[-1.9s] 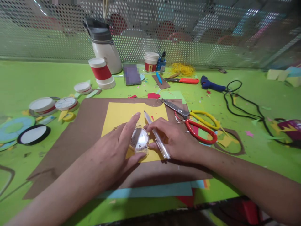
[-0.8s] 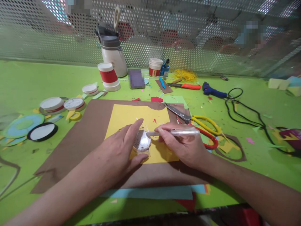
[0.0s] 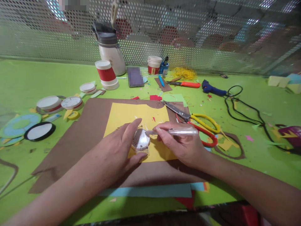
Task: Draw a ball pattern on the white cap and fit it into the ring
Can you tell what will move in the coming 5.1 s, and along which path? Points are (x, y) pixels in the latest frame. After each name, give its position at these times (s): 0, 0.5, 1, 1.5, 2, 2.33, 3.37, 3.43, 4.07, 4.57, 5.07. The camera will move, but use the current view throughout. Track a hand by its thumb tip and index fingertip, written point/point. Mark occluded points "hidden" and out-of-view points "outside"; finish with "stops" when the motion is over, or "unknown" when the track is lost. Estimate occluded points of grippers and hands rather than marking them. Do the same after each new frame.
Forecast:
clear white pen: (172, 132) (171, 135) (172, 136) (174, 138) (176, 137) (175, 134) (175, 139) (175, 139) (167, 128) (151, 127) (163, 131)
clear plastic protractor ruler: (138, 142) (138, 141) (138, 142) (138, 142) (138, 142) (138, 141) (138, 142) (138, 142) (135, 133) (118, 126) (133, 138)
left hand: (142, 149)/(142, 122) (142, 148)/(141, 123) (143, 149)/(141, 125) (143, 149)/(142, 126) (144, 149)/(141, 126) (143, 149)/(141, 126) (143, 149)/(141, 127) (144, 149)/(141, 127) (139, 146)/(129, 109) (130, 137)/(111, 96) (141, 147)/(130, 111)
right hand: (157, 132)/(153, 136) (156, 134)/(152, 138) (156, 136)/(153, 140) (157, 136)/(155, 144) (159, 135)/(157, 143) (160, 134)/(156, 140) (158, 136)/(157, 146) (158, 137)/(157, 147) (156, 134)/(150, 127) (139, 151)/(139, 133) (149, 150)/(151, 133)

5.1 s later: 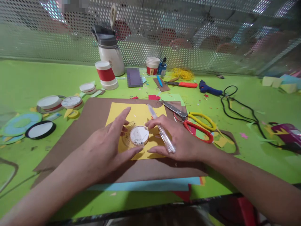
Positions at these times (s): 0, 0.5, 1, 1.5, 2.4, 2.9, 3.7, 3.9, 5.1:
clear white pen: (161, 129) (159, 133) (155, 129) (152, 130) (155, 132) (159, 129) (176, 132) (172, 132) (158, 131)
left hand: (140, 144)/(129, 110) (142, 143)/(139, 112) (143, 144)/(137, 113) (143, 145)/(134, 114) (143, 145)/(138, 117) (143, 145)/(139, 119) stops
right hand: (148, 147)/(149, 131) (151, 142)/(151, 135) (150, 143)/(147, 136) (145, 143)/(142, 135) (151, 144)/(147, 137) (152, 137)/(150, 132) (161, 130)/(156, 129) (157, 132)/(156, 135) (147, 140)/(143, 134)

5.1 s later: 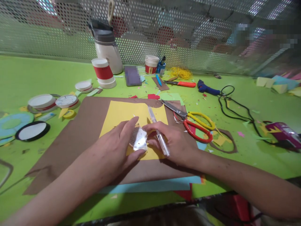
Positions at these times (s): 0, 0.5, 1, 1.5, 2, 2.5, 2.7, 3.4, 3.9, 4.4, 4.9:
clear white pen: (159, 131) (158, 131) (157, 131) (173, 128) (170, 135) (169, 134) (169, 135) (169, 136) (171, 140) (173, 141) (162, 128)
clear plastic protractor ruler: (136, 140) (136, 140) (135, 140) (135, 140) (135, 140) (136, 140) (136, 141) (135, 140) (135, 140) (135, 140) (126, 131)
left hand: (142, 146)/(138, 120) (141, 147)/(137, 120) (142, 146)/(137, 122) (141, 146)/(137, 123) (139, 146)/(137, 124) (140, 145)/(138, 124) (140, 147)/(138, 125) (141, 146)/(137, 127) stops
right hand: (148, 140)/(144, 134) (148, 139)/(144, 134) (148, 139)/(144, 134) (159, 130)/(152, 124) (156, 134)/(154, 137) (155, 134)/(153, 138) (154, 134)/(153, 139) (154, 135)/(152, 140) (155, 137)/(153, 143) (157, 137)/(157, 145) (153, 135)/(145, 129)

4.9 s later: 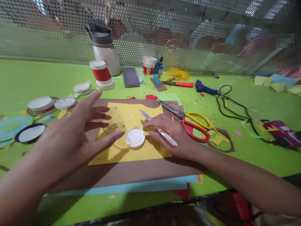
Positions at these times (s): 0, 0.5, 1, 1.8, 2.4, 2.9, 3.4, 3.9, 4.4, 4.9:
clear white pen: (159, 128) (148, 129) (161, 128) (154, 135) (155, 134) (171, 123) (169, 131) (168, 132) stops
clear plastic protractor ruler: (123, 132) (114, 124) (131, 138) (137, 142) stops
right hand: (150, 135)/(142, 130) (135, 150)/(137, 133) (146, 145)/(150, 131) (147, 142)/(145, 138) (149, 140)/(146, 138) (157, 128)/(150, 123) (154, 130)/(152, 134) stops

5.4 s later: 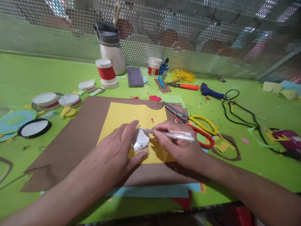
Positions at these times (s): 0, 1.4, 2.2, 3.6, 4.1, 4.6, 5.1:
clear white pen: (169, 134) (171, 136) (174, 139) (150, 128) (163, 126) (169, 124) (180, 122)
clear plastic protractor ruler: (139, 142) (139, 142) (139, 142) (118, 120) (123, 127) (140, 144) (145, 144)
left hand: (143, 148)/(139, 125) (143, 148)/(139, 128) (143, 149)/(139, 129) (126, 128)/(107, 93) (133, 138)/(119, 103) (146, 154)/(139, 116) (150, 151)/(146, 116)
right hand: (154, 134)/(153, 135) (156, 135)/(154, 139) (158, 135)/(157, 143) (142, 147)/(136, 131) (141, 151)/(151, 128) (160, 127)/(158, 127) (163, 124)/(159, 130)

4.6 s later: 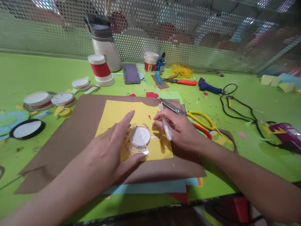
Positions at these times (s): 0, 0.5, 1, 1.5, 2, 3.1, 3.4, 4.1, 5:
clear white pen: (165, 121) (176, 119) (177, 128) (172, 131) (171, 134) (189, 123) (169, 126) (152, 129) (163, 127)
clear plastic protractor ruler: (136, 142) (141, 142) (141, 142) (141, 142) (142, 141) (135, 133) (90, 98) (106, 106) (110, 111)
round white cap: (140, 136) (140, 136) (140, 136) (140, 136) (140, 136) (140, 136) (140, 136) (139, 134) (147, 135)
left hand: (143, 151)/(134, 114) (146, 149)/(141, 114) (147, 149)/(142, 114) (147, 148)/(142, 117) (148, 148)/(141, 121) (140, 145)/(125, 106) (100, 114)/(60, 69) (112, 114)/(89, 80) (118, 114)/(96, 85)
right hand: (156, 124)/(155, 124) (159, 121)/(155, 127) (158, 129)/(158, 134) (155, 132)/(154, 136) (154, 134)/(153, 138) (166, 121)/(163, 122) (156, 126)/(152, 123) (140, 145)/(136, 128) (148, 151)/(142, 123)

